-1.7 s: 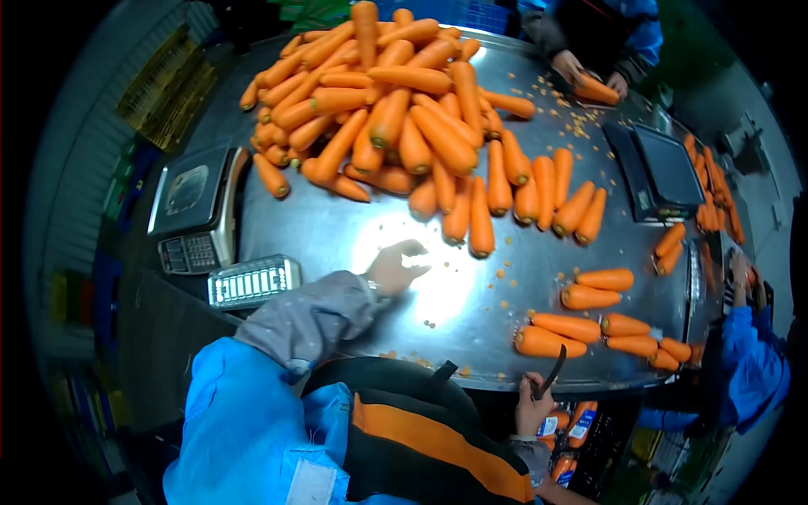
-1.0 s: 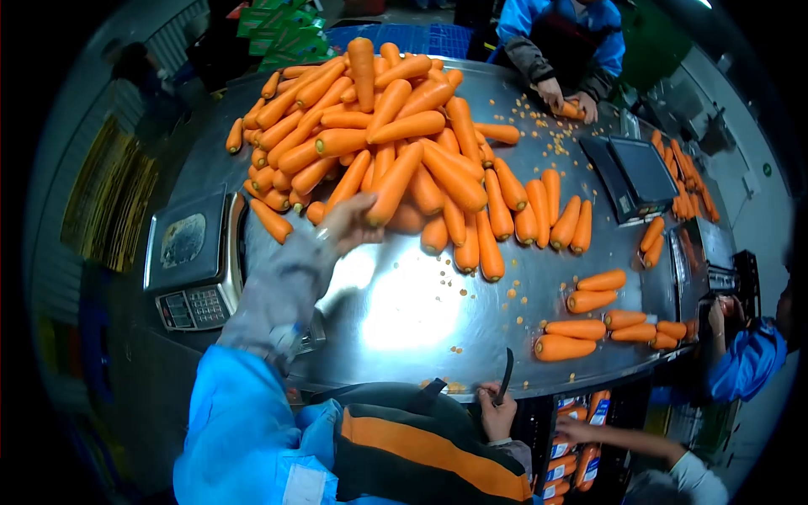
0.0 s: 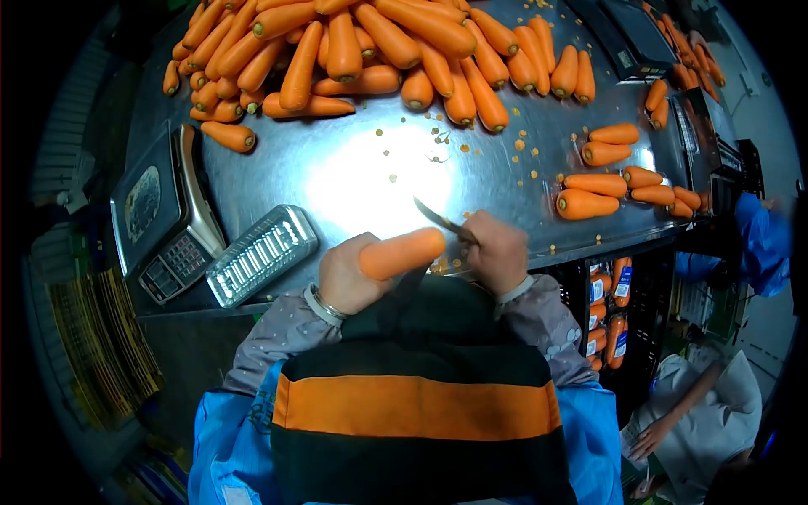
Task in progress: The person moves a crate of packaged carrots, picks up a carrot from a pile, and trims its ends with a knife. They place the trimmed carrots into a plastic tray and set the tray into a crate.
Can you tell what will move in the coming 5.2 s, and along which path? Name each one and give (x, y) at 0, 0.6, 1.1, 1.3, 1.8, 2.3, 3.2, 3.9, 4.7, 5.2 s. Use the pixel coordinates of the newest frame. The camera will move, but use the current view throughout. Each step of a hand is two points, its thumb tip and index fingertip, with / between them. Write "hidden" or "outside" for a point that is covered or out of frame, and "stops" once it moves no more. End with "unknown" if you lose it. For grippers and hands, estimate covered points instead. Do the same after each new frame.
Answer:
curved knife: (447, 225) (549, 217) (546, 237) (540, 232) (507, 180) (418, 231) (518, 229) (560, 233) (462, 211) (559, 198)
long blunt carrot: (401, 254) (504, 222) (509, 242) (505, 241) (499, 206) (491, 197) (491, 197) (491, 197) (491, 197) (522, 185)
tapered carrot: (309, 106) (309, 106) (311, 112) (309, 135) (374, 196) (381, 231) (459, 205) (515, 200) (422, 234) (420, 234)
clear plastic tray: hidden hidden hidden hidden hidden hidden (266, 254) (355, 267) (430, 238) (426, 235)
left hand: (389, 276)/(383, 254) (356, 178)/(350, 145) (294, 119)/(282, 88) (287, 150)/(286, 125) (367, 203)/(371, 192) (377, 237)/(380, 221) (256, 303)/(251, 283) (335, 245)/(337, 251) (396, 247)/(396, 207) (391, 249)/(398, 216)
right hand: (473, 236)/(470, 238) (510, 224)/(513, 212) (522, 236)/(525, 235) (513, 233)/(522, 237) (494, 203)/(518, 181) (457, 230)/(440, 223) (477, 251)/(481, 213) (524, 246)/(530, 214) (448, 237)/(449, 213) (521, 216)/(531, 192)

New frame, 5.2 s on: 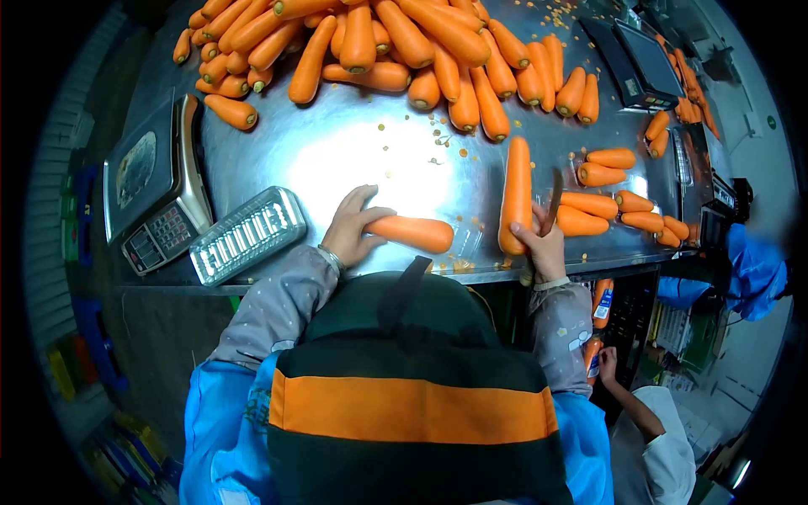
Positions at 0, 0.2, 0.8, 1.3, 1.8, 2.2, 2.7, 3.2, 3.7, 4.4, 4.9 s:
curved knife: (552, 212) (488, 185) (396, 160) (496, 205) (486, 215) (545, 206) (652, 178) (650, 222) (650, 219) (661, 196) hidden
long blunt carrot: (516, 196) (447, 204) (366, 204) (402, 208) (409, 221) (456, 201) (602, 184) (613, 171) stops
tapered carrot: (410, 232) (409, 235) (409, 238) (409, 238) (421, 246) (481, 231) (617, 206) (627, 183) stops
clear plastic tray: (419, 232) (415, 234) (399, 230) (407, 228) (415, 234) (464, 216) (604, 195) (620, 177) stops
clear tray with two carrots: (639, 212) (639, 212) (639, 212) (639, 212) (639, 212) (639, 212) (639, 212) (630, 211) (635, 202) (642, 188) (658, 187)
left hand: (379, 244)/(390, 212) (376, 244)/(390, 214) (370, 227)/(340, 166) (380, 199)/(368, 186) (361, 201)/(361, 205) (412, 168)/(404, 183) (592, 178)/(575, 179) (571, 221)/(535, 197) (565, 198)/(543, 181) (568, 213)/(546, 209) (573, 220)/(554, 219)
right hand: (513, 226)/(525, 204) (466, 237)/(463, 202) (392, 185)/(400, 193) (481, 227)/(486, 221) (484, 239)/(484, 234) (530, 227)/(532, 222) (640, 191)/(640, 187) (640, 222)/(652, 230) (639, 213)/(645, 214) (649, 188)/(662, 197) (677, 183)/(681, 182)

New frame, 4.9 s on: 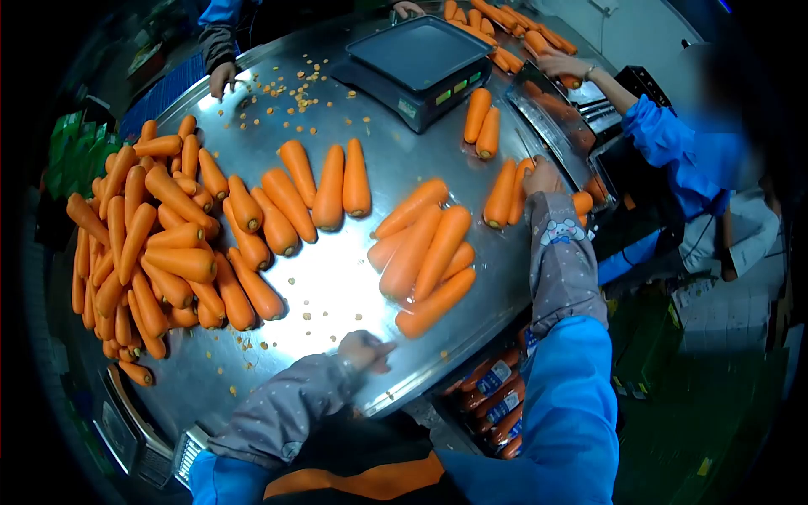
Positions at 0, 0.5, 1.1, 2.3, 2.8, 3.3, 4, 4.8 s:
curved knife: hidden hidden hidden (248, 446) (247, 443) (213, 476) (196, 475) (229, 431)
thick tapered carrot: (135, 372) (135, 372) (135, 372) (132, 370) (185, 440) (221, 468) (210, 468) (198, 430)
clear plastic tray: hidden hidden (489, 111) (260, 406) (260, 406) (260, 406) hidden hidden
left hand: (394, 343)/(379, 347) (377, 333)/(367, 358) (380, 334)/(369, 355) (131, 362)/(135, 369) (198, 464)/(192, 453) (219, 479)/(210, 471) (218, 493)/(217, 476) (197, 466)/(192, 418)
right hand: (529, 170)/(536, 161) (527, 140)/(532, 138) (508, 136)/(507, 135) (248, 463)/(246, 451) (251, 451)/(242, 451) (223, 472)/(217, 473) (206, 469)/(202, 472) (231, 461)/(220, 422)

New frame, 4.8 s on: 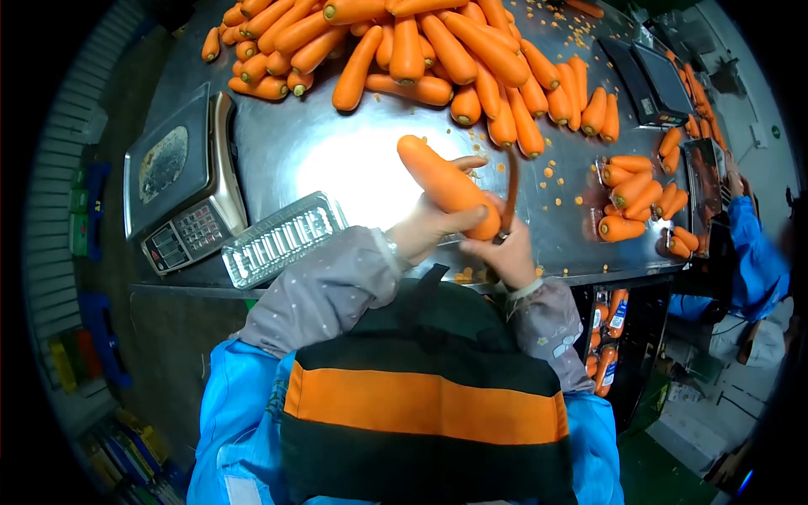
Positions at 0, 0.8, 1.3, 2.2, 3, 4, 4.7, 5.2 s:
curved knife: (509, 206) (579, 250) (559, 166) (497, 236) (571, 238) (572, 231) (640, 247) (670, 252)
thick tapered carrot: (448, 187) (517, 239) (517, 239) (517, 239) (517, 239) (534, 250) (617, 255) (664, 263)
slender carrot: (524, 124) (524, 124) (524, 124) (463, 227) (491, 209) (518, 231) (613, 233) (661, 249)
clear plastic tray: hidden (521, 231) (523, 232) hidden (518, 237) (523, 244) (609, 244) (660, 256)
left hand: (486, 214)/(478, 165) (500, 158)/(478, 143) (508, 149)/(479, 136) (448, 243)/(451, 226) (472, 236)/(462, 203) (485, 252)/(459, 210) (550, 225)/(526, 214) (628, 255)/(623, 247)
right hand: (461, 245)/(481, 195) (557, 256)/(566, 233) (544, 163)/(557, 151) (523, 236)/(514, 233) (566, 239)/(560, 225) (553, 248)/(559, 242) (615, 255)/(622, 248) (660, 247)/(658, 247)

